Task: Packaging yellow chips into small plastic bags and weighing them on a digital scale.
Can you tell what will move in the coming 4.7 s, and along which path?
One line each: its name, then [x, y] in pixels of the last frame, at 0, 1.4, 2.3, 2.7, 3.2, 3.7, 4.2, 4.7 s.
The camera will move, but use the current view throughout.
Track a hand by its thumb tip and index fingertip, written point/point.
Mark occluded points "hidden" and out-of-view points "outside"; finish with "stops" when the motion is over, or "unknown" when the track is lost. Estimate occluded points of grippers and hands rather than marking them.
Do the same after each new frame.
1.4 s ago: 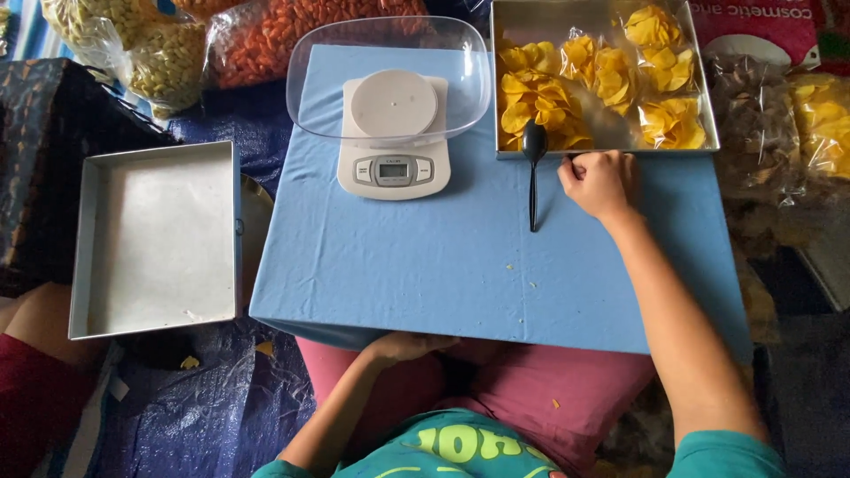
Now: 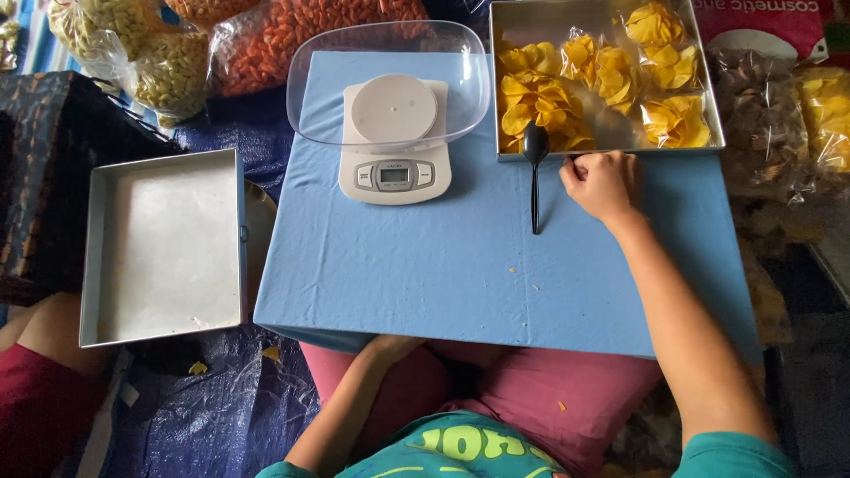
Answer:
black plastic spoon: [535, 169] [552, 222] [575, 233] [574, 246] [535, 292] [560, 285] [560, 292] [592, 276]
small plastic bag of yellow chips: hidden [221, 284] [205, 275] [251, 247] [468, 284] [473, 262] [508, 228] [490, 240]
left hand: [454, 329]/[452, 323] [235, 336]/[149, 267] [218, 274]/[203, 258] [271, 247]/[228, 214] [486, 306]/[442, 218] [495, 294]/[460, 216] [497, 293]/[442, 216] [495, 289]/[472, 197]
right hand: [567, 161]/[588, 190] [549, 258]/[551, 257] [568, 260]/[558, 245] [602, 286]/[580, 262] [485, 299]/[500, 246] [504, 275]/[529, 264] [494, 259]/[528, 217] [511, 264]/[518, 240]

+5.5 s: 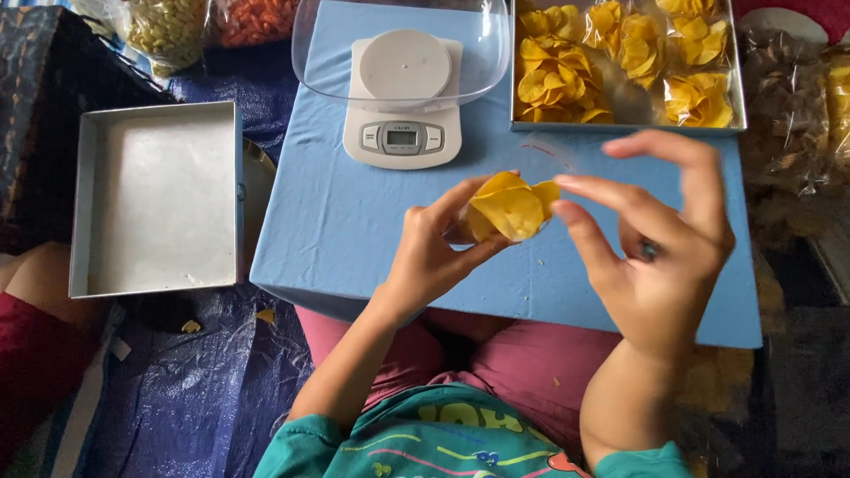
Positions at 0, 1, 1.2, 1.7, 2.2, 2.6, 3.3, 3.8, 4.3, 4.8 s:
black plastic spoon: [648, 250] [559, 168] [533, 176] [539, 183] [540, 196] [541, 210] [533, 212] [532, 213] [563, 209] [540, 210]
small plastic bag of yellow chips: [509, 208] [502, 205] [496, 206] [497, 211] [492, 215] [483, 205] [482, 207] [485, 217] [489, 213] [483, 219]
left hand: [514, 238]/[509, 182] [515, 247]/[516, 175] [512, 238]/[517, 169] [496, 221]/[506, 188] [483, 209]/[507, 178] [447, 193]/[504, 166] [516, 228]/[510, 181] [506, 223]/[509, 179] [502, 203]/[517, 174] [501, 197]/[508, 153]
right hand: [565, 189]/[567, 178] [502, 191]/[518, 162] [488, 188]/[503, 175] [508, 196]/[497, 180] [525, 200]/[496, 184] [496, 232]/[496, 194] [499, 205]/[496, 203] [485, 200]/[492, 192] [499, 205]/[511, 195] [503, 165]/[498, 152]

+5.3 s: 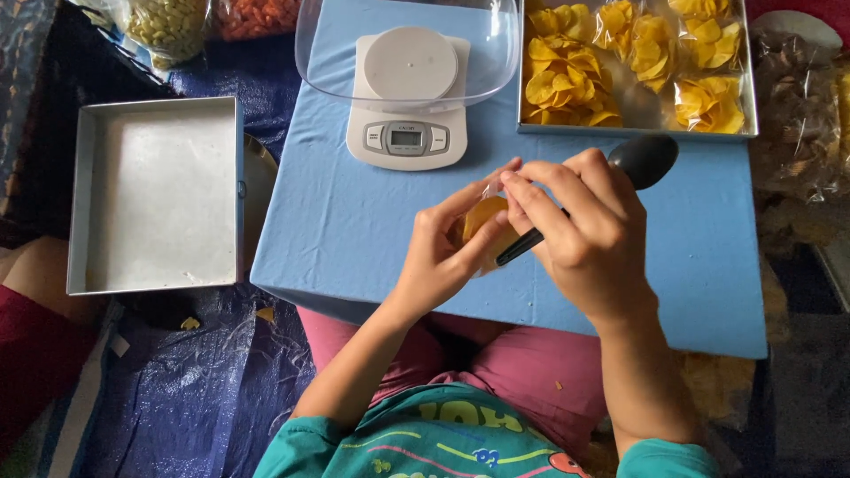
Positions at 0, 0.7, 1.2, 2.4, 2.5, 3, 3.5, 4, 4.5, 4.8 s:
black plastic spoon: [571, 208] [596, 209] [604, 213] [610, 204] [613, 212] [630, 212] [637, 211] [648, 213] [640, 213] [664, 224]
small plastic bag of yellow chips: [487, 228] [499, 245] [489, 221] [503, 229] [503, 230] [518, 233] [513, 234] [509, 246] [514, 247] [516, 246]
left hand: [509, 216]/[516, 169] [506, 220]/[525, 183] [490, 209]/[498, 162] [531, 210]/[528, 184] [529, 207]/[528, 186] [504, 222]/[528, 189] [490, 235]/[511, 197] [488, 233]/[487, 220] [488, 229]/[490, 216] [480, 238]/[477, 238]
right hand: [515, 174]/[513, 171] [556, 161]/[554, 176] [576, 207]/[557, 188] [524, 200]/[563, 167] [531, 195]/[552, 185] [563, 187]/[579, 191] [558, 203]/[580, 204] [558, 205]/[546, 196] [555, 198]/[546, 206] [570, 217]/[563, 215]

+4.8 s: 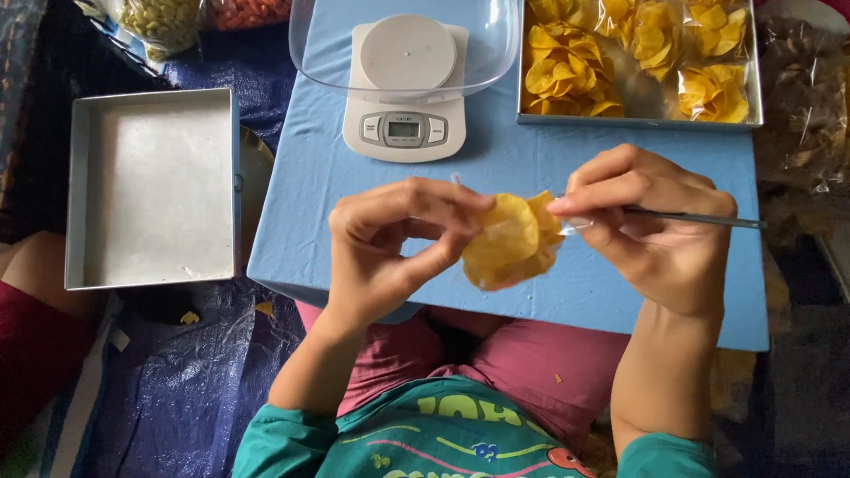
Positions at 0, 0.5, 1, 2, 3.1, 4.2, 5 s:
black plastic spoon: [664, 215] [690, 239] [669, 236] [767, 58] [694, 257] [644, 201] [638, 208]
small plastic bag of yellow chips: [511, 239] [527, 265] [512, 252] [713, 25] [702, 22] stops
left hand: [475, 230]/[472, 230] [459, 266]/[471, 299] [510, 267]/[433, 278] [431, 263]/[439, 257] [232, 350]/[235, 316] [330, 260]/[338, 255] [240, 267]/[233, 207]
right hand: [568, 209]/[561, 206] [621, 283]/[594, 277] [545, 275]/[573, 257] [722, 60]/[727, 53] [749, 248]/[667, 214] [680, 222]/[665, 206] [672, 228]/[655, 213]

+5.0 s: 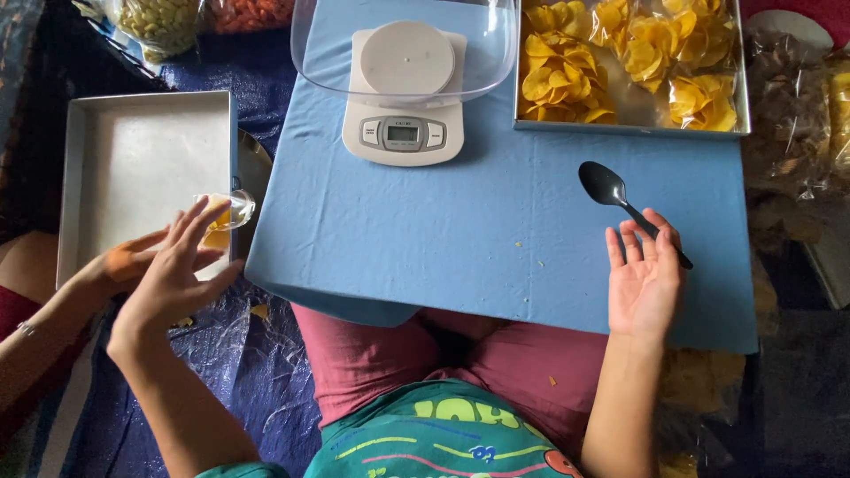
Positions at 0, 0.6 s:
left hand: [239, 268]/[232, 208] [232, 222]/[239, 217]

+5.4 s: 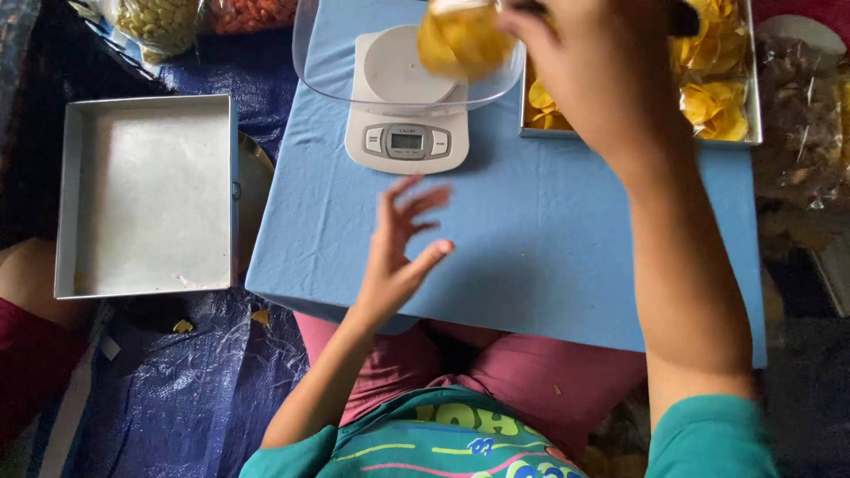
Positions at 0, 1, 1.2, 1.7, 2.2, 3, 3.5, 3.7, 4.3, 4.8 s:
black plastic spoon: [598, 13] [624, 272] [619, 260] [597, 273] [603, 275] [611, 265] [618, 275] [620, 275] [723, 259] [633, 259]
small plastic bag of yellow chips: [465, 40] [495, 250] [500, 261] [503, 261] [511, 275] [509, 265] [506, 265] [503, 267] [495, 252] [508, 262]
left hand: [452, 245]/[427, 187] [522, 265]/[515, 236] [508, 256]/[503, 216] [499, 243]/[502, 227] [467, 233]/[513, 251] [539, 245]/[536, 221] [527, 257]/[529, 226] [524, 263]/[530, 234] [502, 246]/[506, 199] [523, 245]/[535, 220]
right hand: [514, 25]/[535, 30] [532, 256]/[566, 227] [534, 302]/[567, 213] [512, 271]/[531, 234] [525, 252]/[544, 256] [534, 229]/[564, 230] [533, 225]/[534, 210] [538, 227]/[540, 221] [693, 213]/[671, 235] [572, 241]/[569, 199]

